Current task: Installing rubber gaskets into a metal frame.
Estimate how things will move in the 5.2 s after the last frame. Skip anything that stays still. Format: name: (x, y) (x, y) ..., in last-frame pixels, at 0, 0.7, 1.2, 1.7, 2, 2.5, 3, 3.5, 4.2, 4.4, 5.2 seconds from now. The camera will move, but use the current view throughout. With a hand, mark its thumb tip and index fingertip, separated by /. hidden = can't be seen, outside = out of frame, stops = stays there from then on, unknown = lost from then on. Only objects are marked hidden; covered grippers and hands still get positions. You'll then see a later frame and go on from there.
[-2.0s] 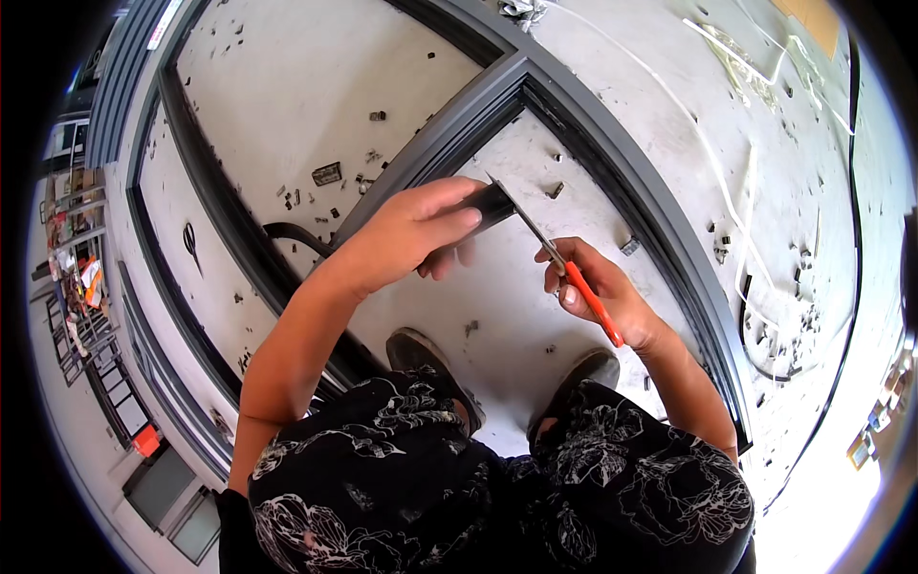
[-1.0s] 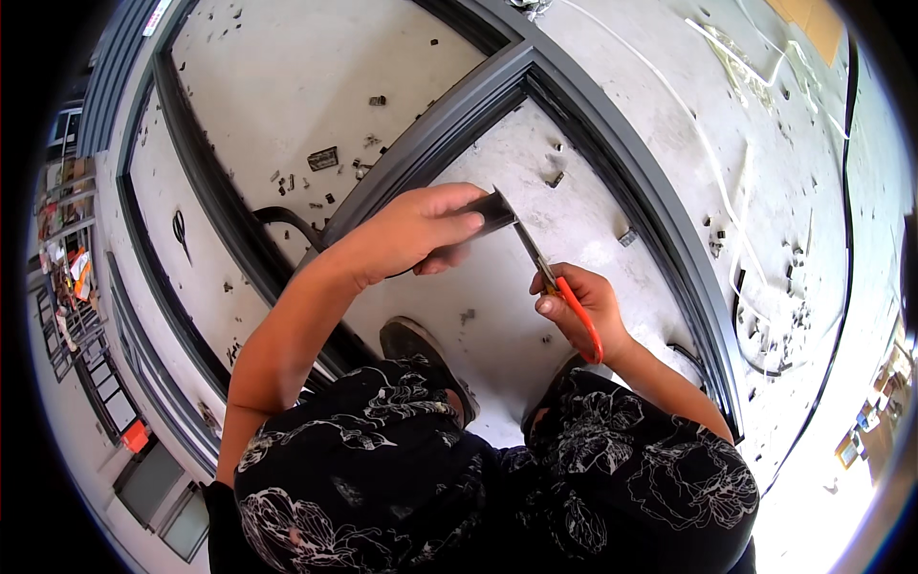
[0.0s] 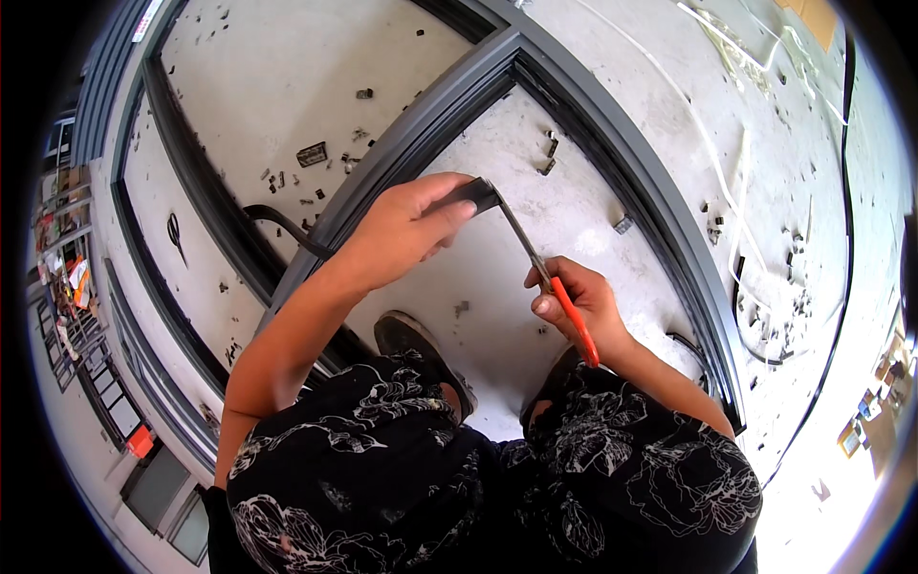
orange and yellow scissors: (549, 281) (571, 215) (567, 173) (564, 148) (559, 147) (551, 256) (541, 285) (539, 287) (539, 302) (557, 309) (593, 321)
black rubber gasket strip: (301, 238) (355, 186) (359, 188) (362, 187) (360, 186) (325, 229) (292, 237) (282, 246) (284, 251) stops
left hand: (472, 210)/(476, 200) (492, 107)/(473, 112) (490, 101)/(487, 100) (500, 91)/(484, 100) (498, 92)/(484, 100) (483, 172)/(477, 182) (444, 197)/(444, 216) (435, 209)/(442, 225) (447, 229)/(452, 254) (453, 255)/(454, 276) (458, 328)/(451, 334)
right hand: (527, 307)/(529, 289) (546, 224)/(558, 229) (549, 187)/(563, 189) (545, 154)/(559, 163) (537, 156)/(556, 166) (531, 283)/(546, 262) (513, 320)/(528, 289) (510, 329)/(520, 291) (508, 344)/(525, 307) (541, 356)/(553, 311) (588, 378)/(586, 323)

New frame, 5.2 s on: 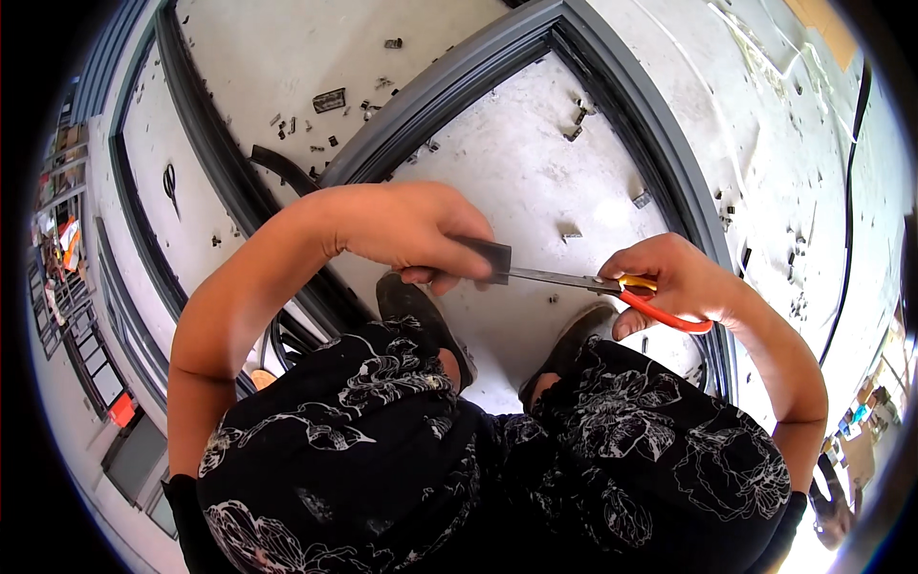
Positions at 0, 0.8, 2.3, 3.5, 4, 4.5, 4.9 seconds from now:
orange and yellow scissors: (614, 288) (611, 241) (538, 231) stops
black rubber gasket strip: (301, 182) (421, 248) (432, 165) (442, 162) (444, 166) (446, 166) (451, 164)
left hand: (484, 277)/(472, 286) (512, 209)/(511, 230) (515, 49)/(491, 17) stops
right hand: (613, 342)/(608, 288) (592, 270)/(596, 252) (465, 95)/(443, 105) (469, 97)/(448, 109) (466, 95)/(447, 109) (477, 79)/(458, 90) (488, 80)/(470, 83)

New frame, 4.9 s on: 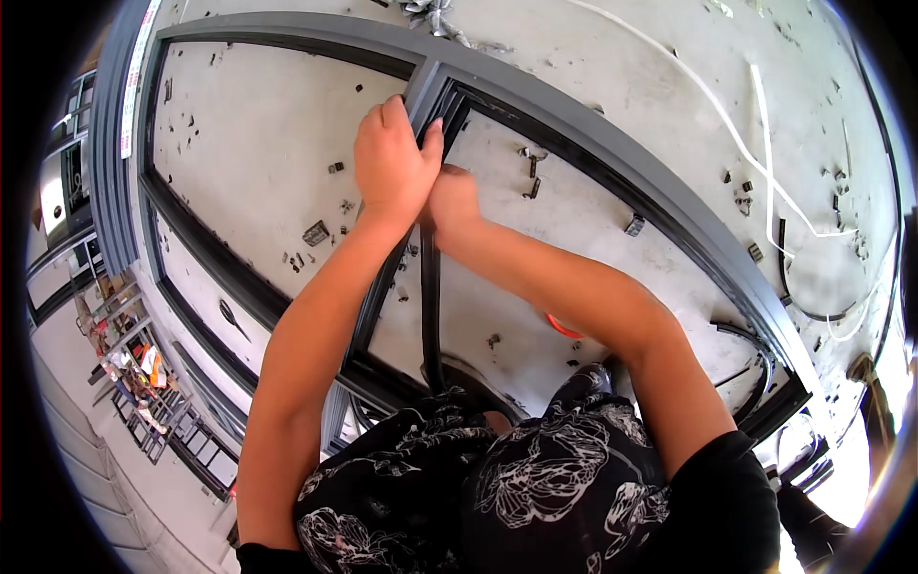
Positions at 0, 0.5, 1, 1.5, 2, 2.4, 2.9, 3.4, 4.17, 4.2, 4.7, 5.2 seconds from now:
orange and yellow scissors: (559, 321) (559, 321) (559, 321) (559, 321) (559, 321) (559, 321) (552, 286) (559, 283) (474, 402) (475, 403) (448, 436) (451, 438)
black rubber gasket strip: (430, 265) (422, 266) (385, 301) (393, 276) (385, 288) (385, 292) (395, 277) (394, 274) (374, 299) (373, 300) (354, 311) (359, 306)
left hand: (437, 129)/(400, 103) (449, 117)/(410, 113) (387, 328)/(391, 329) (385, 346)/(404, 331) (365, 333)/(384, 328) (370, 345)/(382, 330) (374, 342)/(386, 331) (372, 348)/(381, 337) (440, 364)/(446, 352) (439, 363)/(445, 351) (416, 378)/(420, 356) (427, 382)/(431, 359)
right hand: (431, 164)/(416, 176) (404, 297)/(418, 300) (377, 286)/(390, 285) (385, 293)/(395, 281) (466, 317)/(471, 312) (523, 295)/(532, 286) (600, 288)/(601, 260) (606, 278)/(600, 237) (548, 383)/(550, 342) (550, 385)/(553, 343) (511, 420)/(547, 386) (506, 429)/(545, 394)

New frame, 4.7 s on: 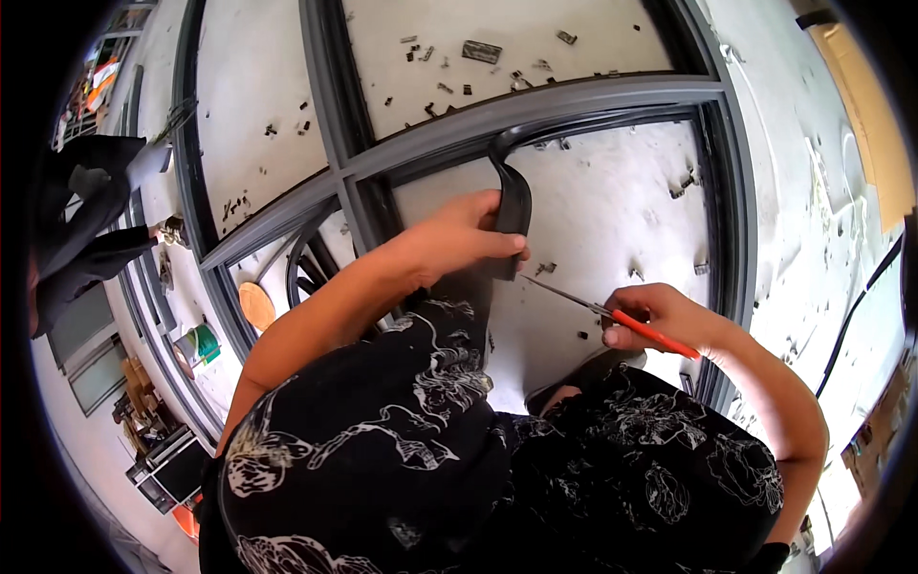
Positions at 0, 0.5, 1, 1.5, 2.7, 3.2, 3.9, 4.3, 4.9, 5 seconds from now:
orange and yellow scissors: (608, 313) (606, 318) (600, 319) (603, 327) (610, 342) (623, 333) (602, 331) (606, 334) (598, 331) (594, 328)
black rubber gasket strip: (522, 135) (521, 136) (523, 137) (523, 139) (540, 148) (515, 146) (511, 143) (515, 143) (520, 142) (510, 140)
left hand: (529, 243)/(526, 228) (524, 256)/(524, 240) (528, 260)/(526, 246) (529, 263)/(525, 248) (538, 280)/(536, 267) (541, 231)/(536, 228) (550, 212)/(542, 210) (551, 213)/(542, 211) (552, 212)/(548, 213) (542, 212)/(538, 213)
right hand: (602, 341)/(614, 333) (603, 345)/(611, 339) (592, 349)/(603, 343) (594, 359)/(604, 351) (604, 381)/(607, 359) (610, 360)/(616, 352) (583, 348)/(588, 348) (591, 343)/(587, 345) (570, 346)/(582, 345) (566, 347)/(580, 341)

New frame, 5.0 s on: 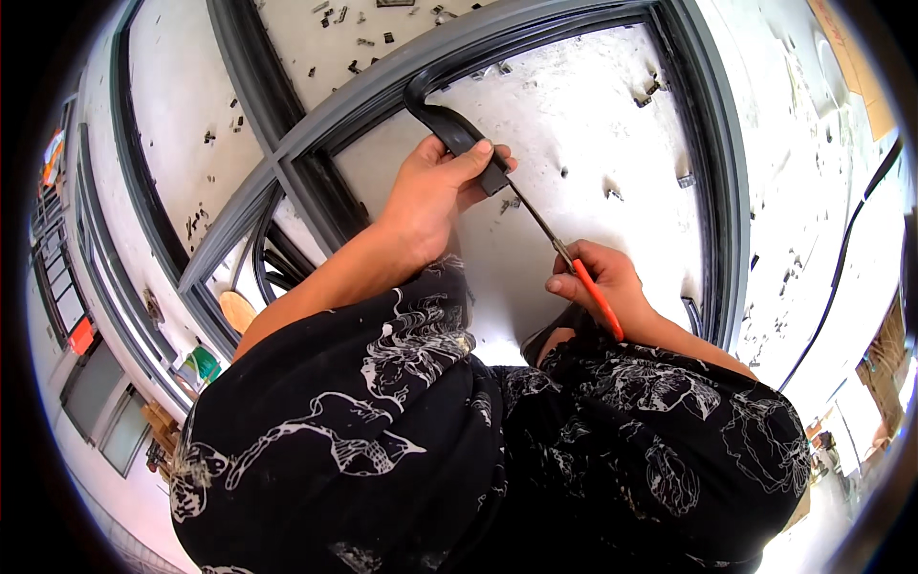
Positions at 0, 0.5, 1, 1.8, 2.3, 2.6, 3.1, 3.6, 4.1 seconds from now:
orange and yellow scissors: (571, 261) (584, 242) stops
black rubber gasket strip: (436, 73) (423, 88) (445, 84) (487, 108) (476, 104) (465, 107) (462, 104) (459, 97) (459, 96)
left hand: (486, 141)/(484, 144) (333, 190)/(335, 181) (360, 166)/(373, 159) (372, 131)/(375, 127) (372, 138)/(373, 132) (366, 135)/(372, 131) (388, 133)/(394, 127) (376, 128)/(381, 125) (381, 137)/(381, 132)
right hand: (545, 287)/(560, 278) (614, 181)/(612, 155) (394, 151)/(384, 139) (397, 124)/(393, 120) (345, 133)/(331, 116) (346, 141)/(329, 113) (354, 141)/(335, 115) (354, 142)/(339, 119) (365, 125)/(345, 96)

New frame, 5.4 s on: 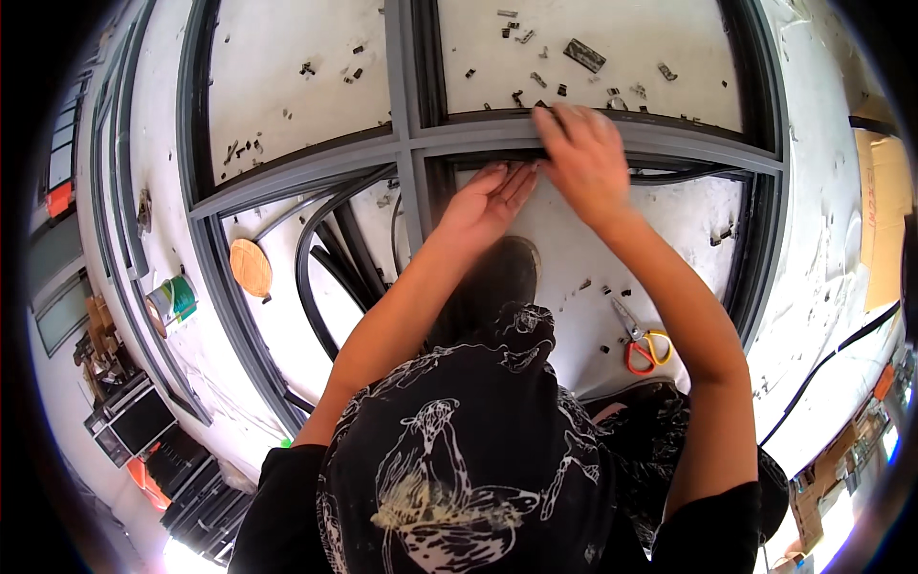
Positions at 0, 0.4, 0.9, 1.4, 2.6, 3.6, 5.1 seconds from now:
black rubber gasket strip: (631, 178) (591, 161) (612, 167) (615, 164) (637, 170) (638, 156) (632, 164)
left hand: (497, 168)/(506, 164) (494, 164)/(508, 160) (522, 159)/(517, 111) (524, 153)/(517, 113) (506, 153)/(507, 111) (575, 152)/(573, 113) (574, 151)/(579, 114)
right hand: (549, 154)/(543, 117) (591, 164)/(592, 161) (586, 160)/(591, 164) (587, 152)/(595, 139) (583, 157)/(591, 133) (651, 173)/(653, 168) (644, 181)/(646, 167)

